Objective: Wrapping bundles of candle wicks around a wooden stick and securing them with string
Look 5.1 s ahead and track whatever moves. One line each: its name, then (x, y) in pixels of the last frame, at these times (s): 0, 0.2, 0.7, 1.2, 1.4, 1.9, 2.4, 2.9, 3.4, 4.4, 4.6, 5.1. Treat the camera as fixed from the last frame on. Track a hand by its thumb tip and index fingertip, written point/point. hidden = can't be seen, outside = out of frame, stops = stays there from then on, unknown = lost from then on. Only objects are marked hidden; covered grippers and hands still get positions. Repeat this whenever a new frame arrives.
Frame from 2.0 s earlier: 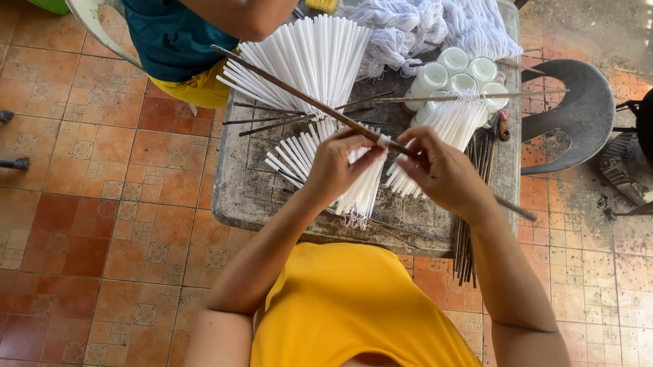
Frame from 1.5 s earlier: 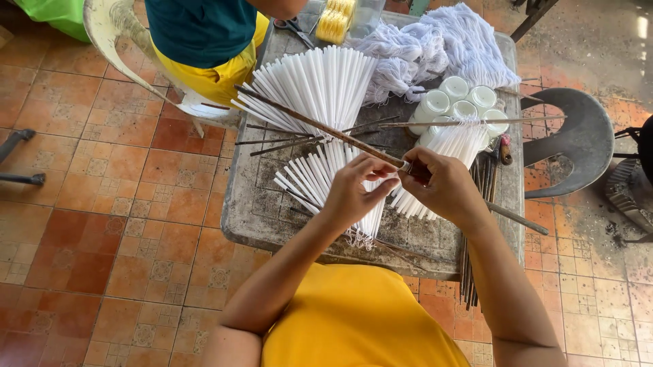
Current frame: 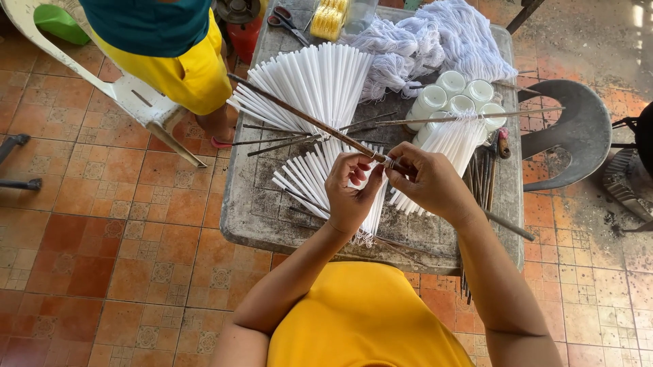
wooden stick with a few white candles: (382, 159) (381, 163) (385, 160) (386, 161) (378, 162) (384, 169) (384, 158) (381, 156) (396, 157) (489, 186) (494, 193) (509, 184)
left hand: (382, 166)/(374, 164) (376, 167)/(372, 168) (369, 168)/(370, 143) (366, 171)/(370, 141) (387, 175)/(386, 172) (353, 172)/(355, 161) (350, 174)/(364, 155) (344, 168)/(360, 152) (368, 158)/(368, 147) (449, 126)/(450, 116) (461, 119)/(451, 114) (451, 135)/(445, 132)
right hand: (390, 175)/(387, 163) (387, 173)/(386, 163) (395, 173)/(394, 164) (402, 179)/(397, 169) (396, 178)/(391, 169) (408, 185)/(404, 180) (414, 180)/(410, 173) (409, 177)/(405, 168) (413, 171)/(420, 174) (503, 201)/(506, 190) (513, 208)/(518, 196) (534, 199)/(537, 192)

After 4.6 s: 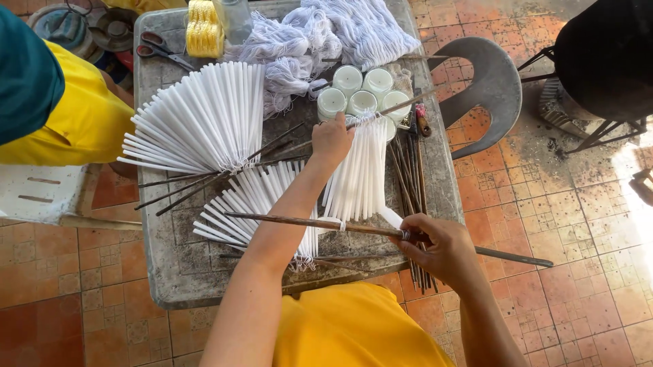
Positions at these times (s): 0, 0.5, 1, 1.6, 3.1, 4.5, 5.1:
wooden stick with a few white candles: (377, 230) (392, 216) (422, 181) (357, 168) (377, 236) (321, 190) (342, 155)
thin stick with a thick bunch of white candles: (362, 153) (352, 167) (293, 220) (204, 288) (222, 212) (235, 135) (235, 135)
left hand: (353, 130)/(342, 126) (341, 155)/(337, 151) (279, 234)/(271, 250) (168, 311)/(158, 336) (161, 211)/(153, 225) (256, 196)/(259, 177) (382, 107)/(379, 88)
right hand: (400, 243)/(400, 230) (418, 227)/(419, 219) (476, 171)/(505, 173) (367, 146)/(391, 165) (365, 248)/(360, 253) (333, 206)/(329, 190) (346, 156)/(333, 144)

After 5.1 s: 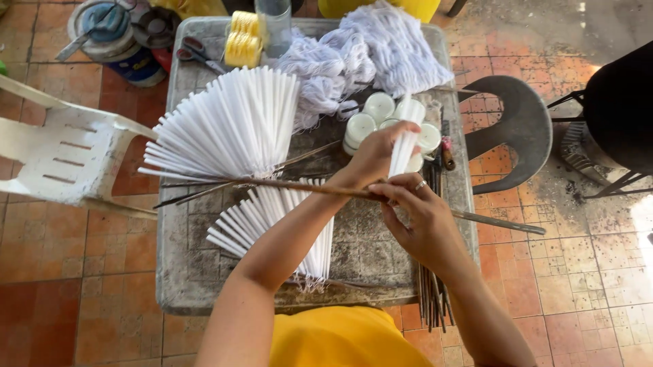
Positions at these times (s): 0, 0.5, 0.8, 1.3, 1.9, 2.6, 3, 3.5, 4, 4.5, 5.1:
wooden stick with a few white candles: (375, 195) (401, 165) (390, 169) (387, 166) (387, 149) (393, 156) (397, 155) (393, 157) (396, 159) (393, 156) (382, 175)
dark stick with a row of white candles: (314, 257) (314, 257) (314, 257) (314, 257) (314, 257) (314, 257) (314, 257) (314, 257) (314, 257) (314, 257) (302, 263)
left hand: (419, 149)/(419, 130) (388, 163)/(387, 145) (358, 209)/(363, 204) (312, 233)/(316, 228) (312, 235)/(317, 230) (360, 174)/(367, 161) (379, 167)/(386, 146) (381, 168)/(383, 154) (376, 169)/(379, 157) (374, 183)/(372, 179) (282, 293)/(278, 287)
right hand: (384, 201)/(372, 189) (400, 176)/(394, 167) (387, 182)/(382, 173) (391, 177)/(387, 169) (390, 162)/(377, 144) (391, 165)/(379, 153) (398, 166)/(391, 145) (398, 169)/(388, 152) (403, 170)/(398, 145) (390, 181)/(388, 164) (324, 290)/(328, 285)

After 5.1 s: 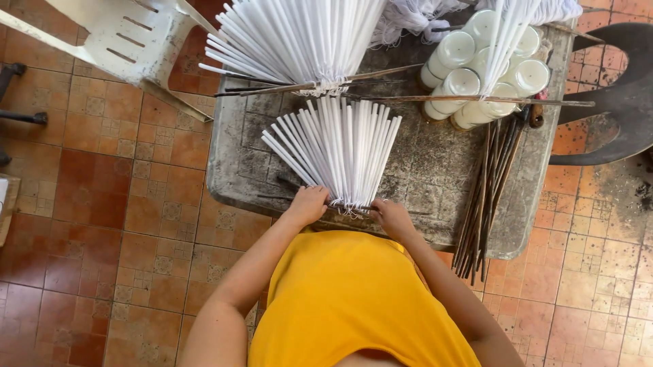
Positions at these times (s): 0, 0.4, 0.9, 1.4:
dark stick with a row of white candles: (350, 186) (351, 153) (329, 141) (277, 215)
thin stick with white candles: hidden (336, 202) (340, 198) (334, 183)
left hand: (327, 207)/(325, 200) (334, 160)/(335, 153) (301, 141)/(315, 118) (192, 228)/(199, 210)
right hand: (369, 214)/(373, 211) (379, 164)/(380, 167) (372, 226)/(376, 219) (381, 201)/(380, 195)

